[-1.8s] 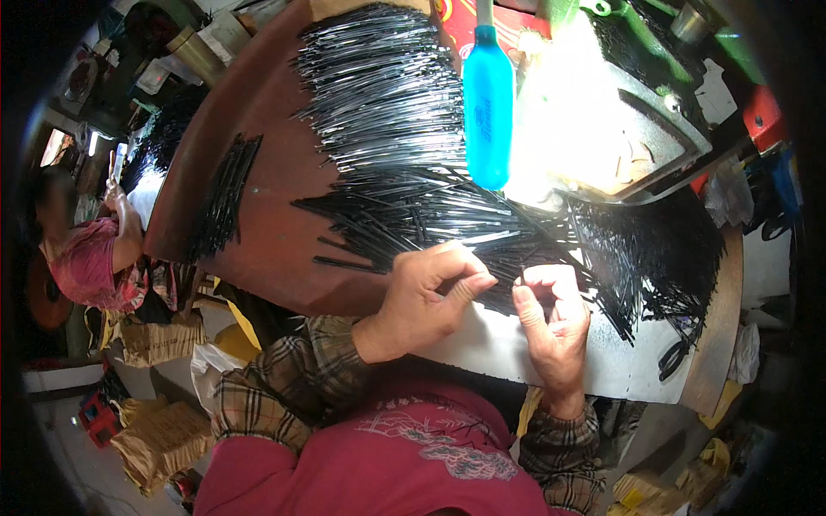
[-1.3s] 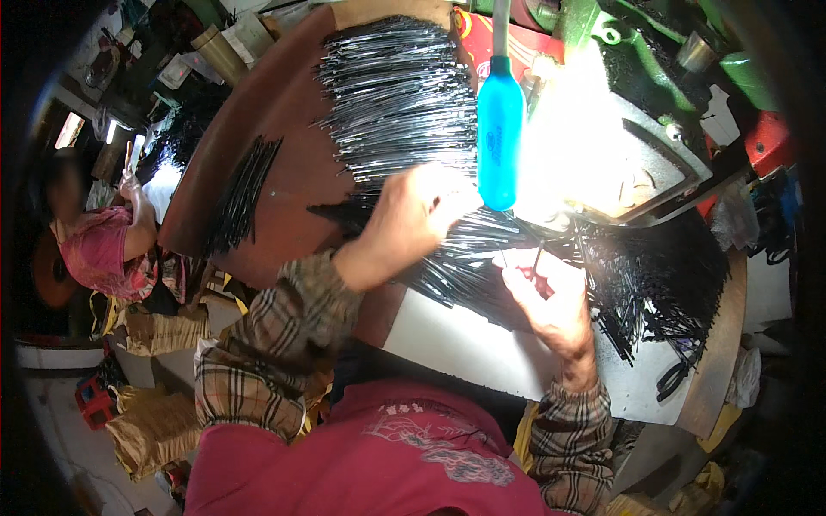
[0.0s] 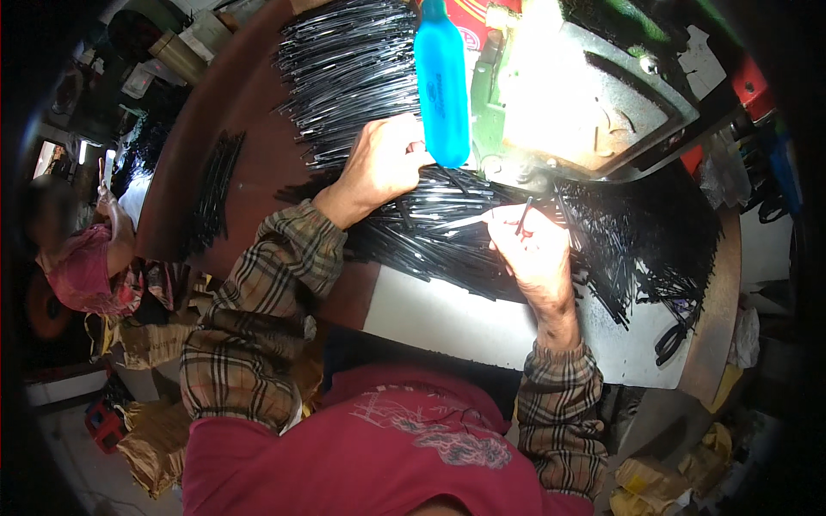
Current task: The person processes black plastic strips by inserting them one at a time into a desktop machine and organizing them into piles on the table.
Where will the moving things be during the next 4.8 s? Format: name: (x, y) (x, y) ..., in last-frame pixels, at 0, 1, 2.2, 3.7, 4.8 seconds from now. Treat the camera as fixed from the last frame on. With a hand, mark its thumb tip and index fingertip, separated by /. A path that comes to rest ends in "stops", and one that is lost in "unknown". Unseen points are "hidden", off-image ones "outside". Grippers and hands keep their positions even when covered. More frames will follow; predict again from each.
black plastic strip: (472, 219) (493, 209) hidden (487, 214) (494, 213)
long black plastic strip: (432, 165) (482, 189) (504, 187) (476, 192) (496, 180)
left hand: (430, 156)/(434, 150) (483, 184)/(483, 186) (487, 211)/(507, 171) (471, 198)/(474, 194) (500, 177)/(500, 169)
right hand: (493, 226)/(491, 221) (523, 206)/(515, 196) (538, 193)/(525, 183) (553, 190)/(544, 190) (557, 186)/(549, 187)

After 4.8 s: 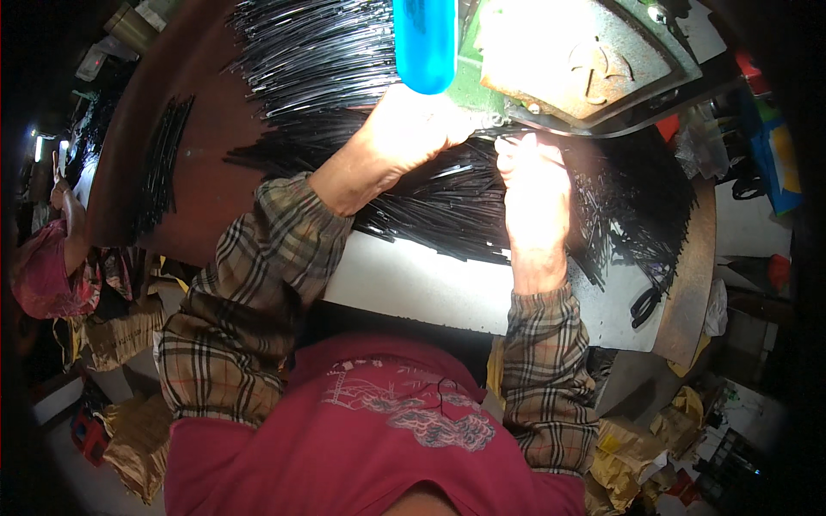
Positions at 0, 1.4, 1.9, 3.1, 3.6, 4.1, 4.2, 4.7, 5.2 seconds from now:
black plastic strip: (462, 169) hidden (424, 257) (418, 252) (421, 231) (410, 216) (416, 214) (410, 216) (436, 204)
long black plastic strip: (467, 133) (472, 122) (419, 247) (424, 246) (425, 232) (418, 218) (425, 218) (420, 219) (444, 208)
thin black plastic strip: hidden hidden hidden hidden hidden hidden hidden (612, 237) (503, 237)
left hand: (472, 130)/(471, 122) (469, 104)/(478, 111) (407, 214)/(407, 225) (462, 217)/(473, 181) (450, 216)/(454, 174) (436, 201)/(439, 164) (442, 204)/(445, 167) (440, 203)/(443, 167) (479, 181)/(480, 147)
right hand: (531, 142)/(522, 143) (544, 138)/(537, 128) (534, 316)/(536, 285) unknown

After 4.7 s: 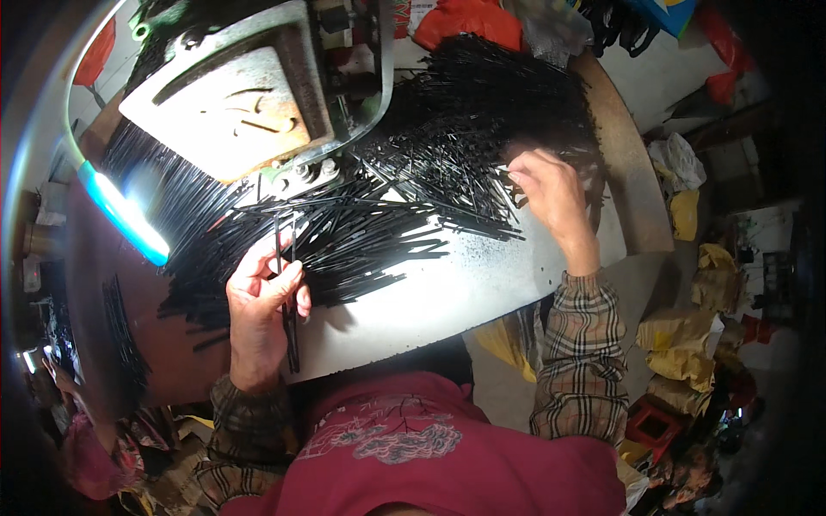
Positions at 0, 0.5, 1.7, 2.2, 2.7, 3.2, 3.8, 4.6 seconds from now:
black plastic strip: (284, 293) (294, 272) (299, 257) (293, 265) (287, 259) (296, 257) (297, 248) (298, 251)
long black plastic strip: (293, 290) (302, 272) (305, 256) (298, 264) (296, 258) (303, 256) (304, 247) (306, 249)
thin black plastic strip: (507, 178) (367, 263) (344, 261) (350, 270) (354, 271) (324, 270) stops
left hand: (298, 268)/(291, 234) (310, 234)/(304, 199) (313, 211)/(313, 176) (299, 218)/(306, 181) (300, 270)/(306, 256) (311, 264)/(318, 261) (314, 253)/(318, 251) (310, 244)/(322, 238)
right hand: (515, 172)/(519, 170) (331, 198)/(329, 194) (320, 179)/(316, 181) (321, 168)/(315, 181) (327, 168)/(315, 175) (325, 179)/(317, 186) (323, 181)/(314, 180) (316, 179)/(308, 178)

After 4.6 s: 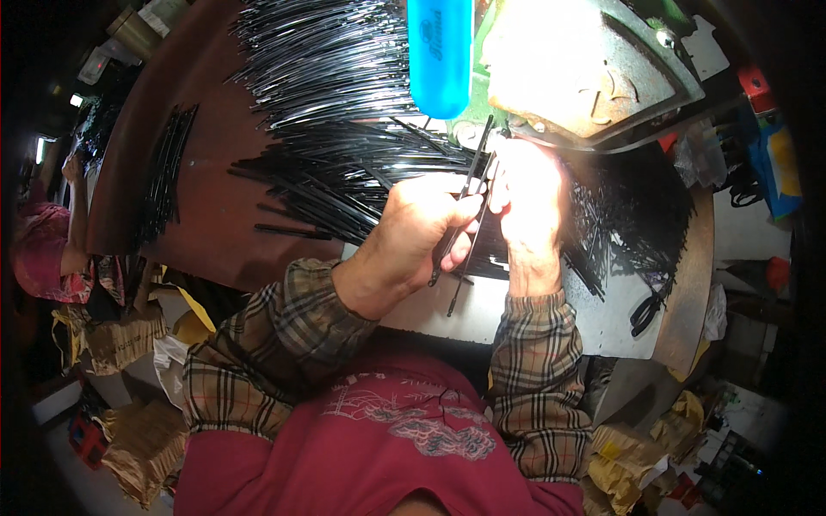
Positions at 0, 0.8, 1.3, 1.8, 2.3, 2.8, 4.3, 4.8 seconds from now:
black plastic strip: (461, 201) (200, 159) hidden hidden hidden hidden hidden hidden
long black plastic strip: (470, 205) (203, 158) hidden hidden hidden hidden hidden hidden
thin black plastic strip: (475, 236) (203, 161) hidden hidden hidden hidden hidden hidden
black plastic strip: hidden hidden hidden (421, 259) hidden hidden (450, 206) (437, 191)
thin black plastic strip: hidden hidden hidden hidden (565, 260) (568, 263) (483, 207) (497, 184)
left hand: (480, 203)/(488, 205) (208, 164)/(198, 149) (301, 207)/(261, 147) (329, 230)/(300, 163) unknown
right hand: (517, 154)/(500, 147) (501, 159)/(486, 161) (406, 264)/(416, 245) (414, 265)/(427, 260) (576, 277)/(583, 276) (577, 276)/(584, 276) (451, 222)/(451, 219) (471, 199)/(463, 189)

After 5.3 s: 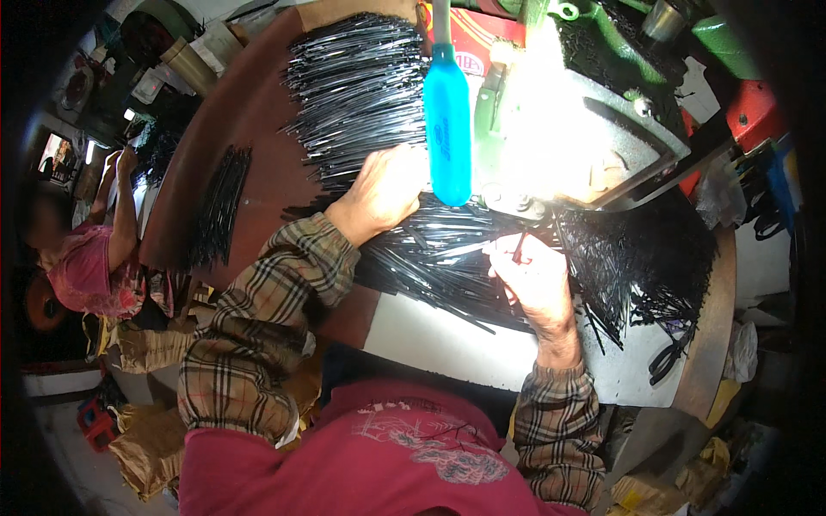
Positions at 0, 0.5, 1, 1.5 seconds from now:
black plastic strip: (465, 249) (467, 247) (516, 255) (514, 253)
thin black plastic strip: (519, 246) (525, 243) (541, 235) (540, 236)
long black plastic strip: hidden (412, 175) (446, 211) (472, 228)
left hand: (414, 189)/(425, 175) (410, 174)/(419, 167) (451, 224)/(459, 206) (475, 233)/(478, 227)
right hand: (494, 257)/(490, 250) (502, 249)/(495, 244) (516, 243)/(509, 235) (517, 236)/(511, 230)

